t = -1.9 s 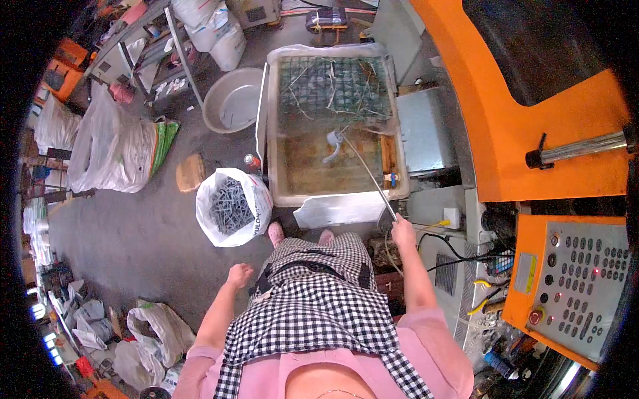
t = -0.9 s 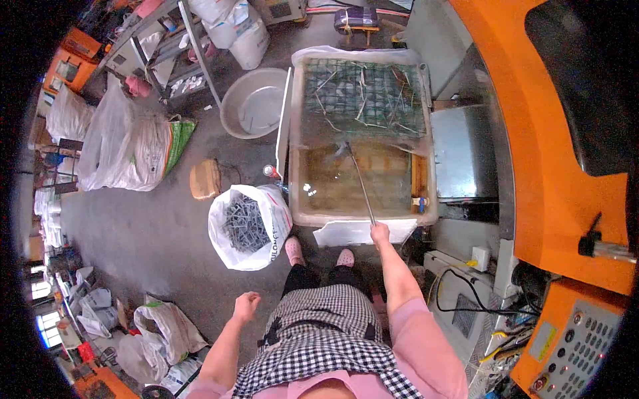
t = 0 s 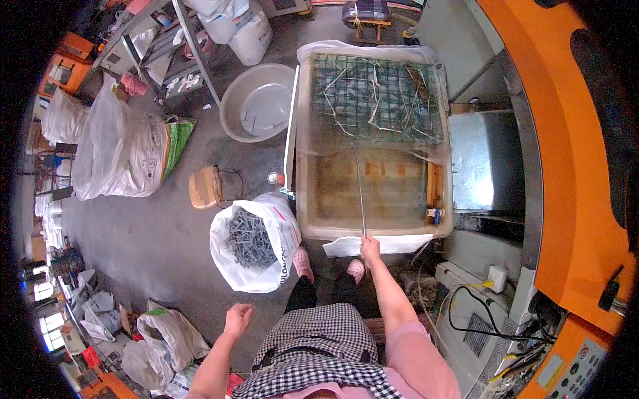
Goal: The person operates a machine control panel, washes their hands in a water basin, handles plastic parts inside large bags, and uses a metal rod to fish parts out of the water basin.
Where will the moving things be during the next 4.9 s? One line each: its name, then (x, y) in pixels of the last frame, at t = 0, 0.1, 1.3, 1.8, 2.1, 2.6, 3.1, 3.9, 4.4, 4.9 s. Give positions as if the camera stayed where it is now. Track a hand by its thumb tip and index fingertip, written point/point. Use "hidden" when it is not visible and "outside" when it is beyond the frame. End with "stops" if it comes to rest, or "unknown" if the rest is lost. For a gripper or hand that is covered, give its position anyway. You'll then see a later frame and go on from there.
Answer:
long metal hook rod: (360, 196) (356, 193) (354, 207) (356, 260) (374, 260) (385, 262) (375, 267) (368, 275) stops
left hand: (250, 312)/(249, 308) (247, 314)/(247, 311) (254, 322)/(253, 318) (240, 324)/(239, 321) (238, 345)/(239, 345) (241, 349)/(243, 347) (253, 338)/(254, 338) (252, 329)/(254, 329) (251, 334)/(253, 331) (253, 335)/(253, 335)
right hand: (361, 234)/(360, 235) (357, 232)/(356, 234) (351, 257)/(349, 256) (370, 284)/(368, 286) (401, 282)/(405, 278) (400, 255)/(404, 247) (389, 254)/(391, 251) (381, 263)/(383, 261) stops

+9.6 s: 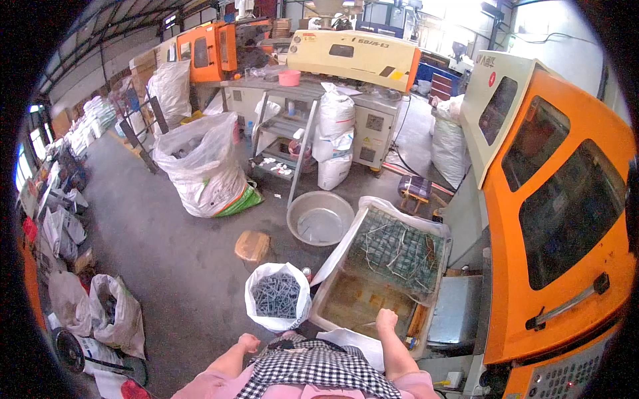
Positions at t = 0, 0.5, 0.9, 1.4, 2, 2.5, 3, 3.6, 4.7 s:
long metal hook rod: (370, 322) (370, 322) (371, 325) (376, 330) (383, 343) hidden hidden hidden hidden
left hand: (259, 343)/(258, 345) (259, 342)/(258, 345) (258, 341)/(257, 345) (251, 342)/(248, 342) (263, 341)/(246, 332) (279, 336)/(270, 330) (271, 340)/(263, 339) (277, 340)/(271, 341) (279, 340)/(275, 343)
right hand: (383, 314)/(382, 316) (383, 315)/(383, 317) (384, 317)/(384, 319) (389, 323)/(388, 325) (396, 339)/(396, 340) (396, 345)/(395, 346) stops

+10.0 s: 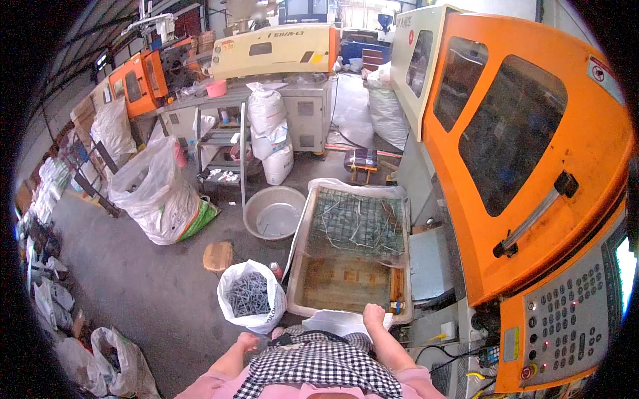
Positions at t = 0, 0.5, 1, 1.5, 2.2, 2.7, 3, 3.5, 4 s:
long metal hook rod: hidden hidden hidden hidden hidden (324, 315) (331, 318) (337, 312) (361, 319)
left hand: (258, 340)/(257, 343) (260, 339)/(258, 344) (252, 330)/(250, 336) (221, 327)/(219, 334) (208, 328)/(207, 336) (210, 335)/(207, 341) (209, 327)/(208, 333) (216, 320)/(216, 322) (237, 304)/(235, 305)
right hand: (369, 309)/(369, 312) (370, 307)/(371, 310) (361, 306)/(362, 308) (338, 298)/(339, 300) (324, 292)/(325, 295) (333, 325)/(341, 327) (337, 325)/(341, 327) (342, 339)/(338, 343) (361, 358)/(368, 358)

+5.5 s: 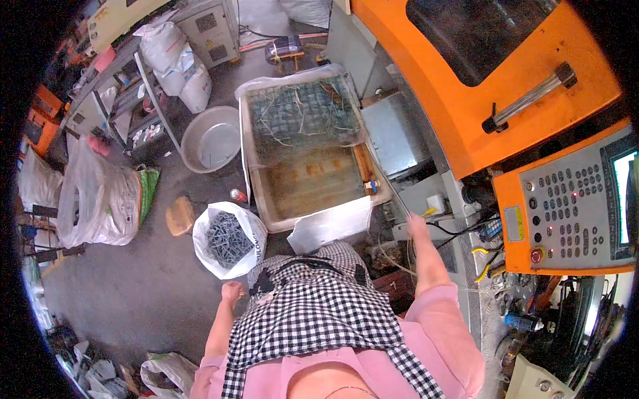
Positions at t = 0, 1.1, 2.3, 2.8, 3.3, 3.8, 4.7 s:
long metal hook rod: (390, 186) (374, 201) (340, 197) (340, 195) (343, 204) (343, 202) (326, 192)
curved gray plastic part: hidden (335, 164) (314, 164) (311, 161) (311, 160) (311, 161) (291, 158)
right hand: (409, 219)/(410, 214) (409, 234)/(409, 227) (363, 226)/(364, 223) (362, 225)/(365, 224) (369, 240)/(372, 235) (366, 242)/(369, 238) (354, 223)/(357, 220)

